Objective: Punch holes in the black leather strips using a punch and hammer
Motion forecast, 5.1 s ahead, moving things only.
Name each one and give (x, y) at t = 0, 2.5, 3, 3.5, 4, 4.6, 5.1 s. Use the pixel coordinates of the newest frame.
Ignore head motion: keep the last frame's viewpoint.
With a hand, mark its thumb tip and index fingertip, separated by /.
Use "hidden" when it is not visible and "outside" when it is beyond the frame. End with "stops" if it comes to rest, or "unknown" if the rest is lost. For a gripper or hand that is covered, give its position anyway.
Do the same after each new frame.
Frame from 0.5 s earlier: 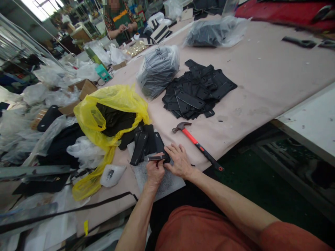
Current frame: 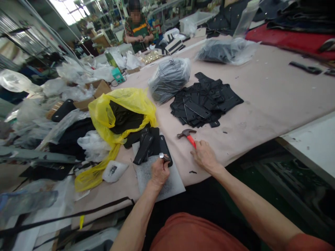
red and black claw hammer: (195, 146) hidden hidden (201, 156) stops
metal hole punch: (164, 158) hidden hidden (150, 158) (147, 160) (149, 153) (153, 148)

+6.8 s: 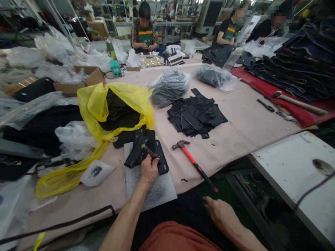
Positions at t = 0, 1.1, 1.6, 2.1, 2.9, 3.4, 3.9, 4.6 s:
metal hole punch: (150, 152) (134, 158) (134, 157) (135, 157) (136, 156) (146, 152) (148, 153) (158, 153)
black leather strip: (161, 157) (161, 157) (147, 144) (137, 147) stops
black leather strip: hidden (181, 115) (155, 143) (159, 166) (162, 172) (161, 172) (161, 171) (162, 175)
left hand: (157, 158)/(158, 156) (141, 160)/(141, 158) (141, 161)/(141, 157) (141, 161)/(142, 157) (145, 159)/(145, 157) (155, 154)/(155, 152) (157, 155)/(158, 153) (159, 156)/(161, 153)
right hand: (208, 205)/(206, 206) (188, 125)/(190, 126) (151, 147)/(153, 143) (164, 156)/(159, 156) (158, 172)/(163, 155) (158, 172)/(163, 155) (159, 171)/(164, 156) (190, 163)/(191, 158)

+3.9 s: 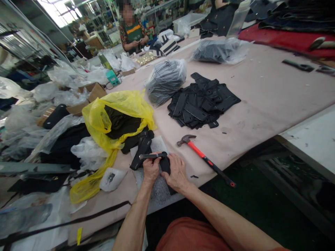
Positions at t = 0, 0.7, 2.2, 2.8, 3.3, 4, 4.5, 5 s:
red and black claw hammer: (205, 158) (203, 156) hidden (197, 151) (200, 153) stops
metal hole punch: (150, 156) (161, 154) (162, 150) (159, 152) (150, 153) (146, 158) (151, 162) (154, 163)
black leather strip: (167, 172) (170, 174) (170, 174) (170, 174) (168, 173) (163, 155) (162, 152) (161, 151)
left hand: (159, 156)/(160, 154) (163, 156)/(164, 154) (162, 157)/(163, 156) (162, 156)/(163, 155) (157, 156)/(159, 155) (156, 160)/(158, 157) (160, 163)/(162, 160) (162, 162)/(164, 159)
right hand: (164, 172)/(167, 156) (196, 159)/(197, 154) unknown

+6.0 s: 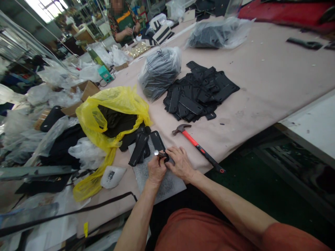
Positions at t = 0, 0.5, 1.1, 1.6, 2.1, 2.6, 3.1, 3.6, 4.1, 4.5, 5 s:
red and black claw hammer: (198, 146) (195, 147) (193, 141) (191, 145) (270, 95) (199, 144) (197, 150) stops
metal hole punch: (159, 155) (156, 154) (158, 154) (158, 152) (160, 154) (157, 152) (151, 154) (147, 155) stops
left hand: (162, 157)/(164, 153) (160, 157)/(163, 153) (161, 158)/(163, 153) (161, 158)/(163, 155) (162, 159)/(163, 157) (161, 158)/(163, 155) (158, 156)/(160, 153) (155, 157)/(157, 154) stops
right hand: (168, 161)/(167, 150) (195, 151)/(194, 148) (191, 138)/(192, 147) (187, 162)/(197, 165) (205, 151)/(201, 154) (195, 148)/(197, 149) (167, 158)/(163, 150) (167, 159)/(164, 157) (169, 163)/(167, 166) (226, 177)/(226, 175) (244, 181)/(239, 177)

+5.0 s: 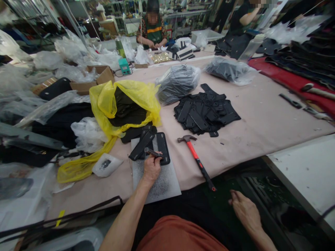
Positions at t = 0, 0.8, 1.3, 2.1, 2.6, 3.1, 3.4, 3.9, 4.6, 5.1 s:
metal hole punch: (153, 153) (145, 154) (149, 155) (161, 162) (150, 157) (155, 156) (152, 155) (154, 148) stops
black leather strip: (163, 148) (163, 145) (143, 144) (139, 152) (144, 141) stops
black leather strip: hidden hidden (197, 118) (179, 140) (168, 154) (167, 167) (166, 166) stops
left hand: (159, 157)/(161, 154) (152, 155)/(154, 153) (154, 157)/(156, 155) (158, 166)/(162, 162) (155, 159)/(157, 155) (158, 158)/(161, 155) (158, 158)/(161, 155) (160, 151)/(162, 149) (162, 149)/(164, 147) (163, 149)/(165, 147)
right hand: (233, 199)/(228, 195) (165, 158)/(168, 151) (201, 112)/(204, 110) (140, 151)/(137, 151) (173, 154)/(166, 154) (176, 165)/(168, 162) (165, 167)/(168, 154) stops

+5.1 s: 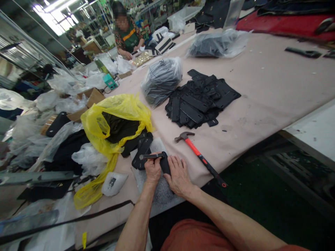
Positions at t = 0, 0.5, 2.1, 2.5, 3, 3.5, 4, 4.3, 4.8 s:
red and black claw hammer: (200, 156) (197, 154) hidden (204, 145) (206, 155) stops
metal hole punch: (151, 157) (158, 153) (160, 150) (158, 152) (149, 152) (148, 159) stops
right hand: (167, 174)/(168, 158) (183, 161)/(183, 151) unknown

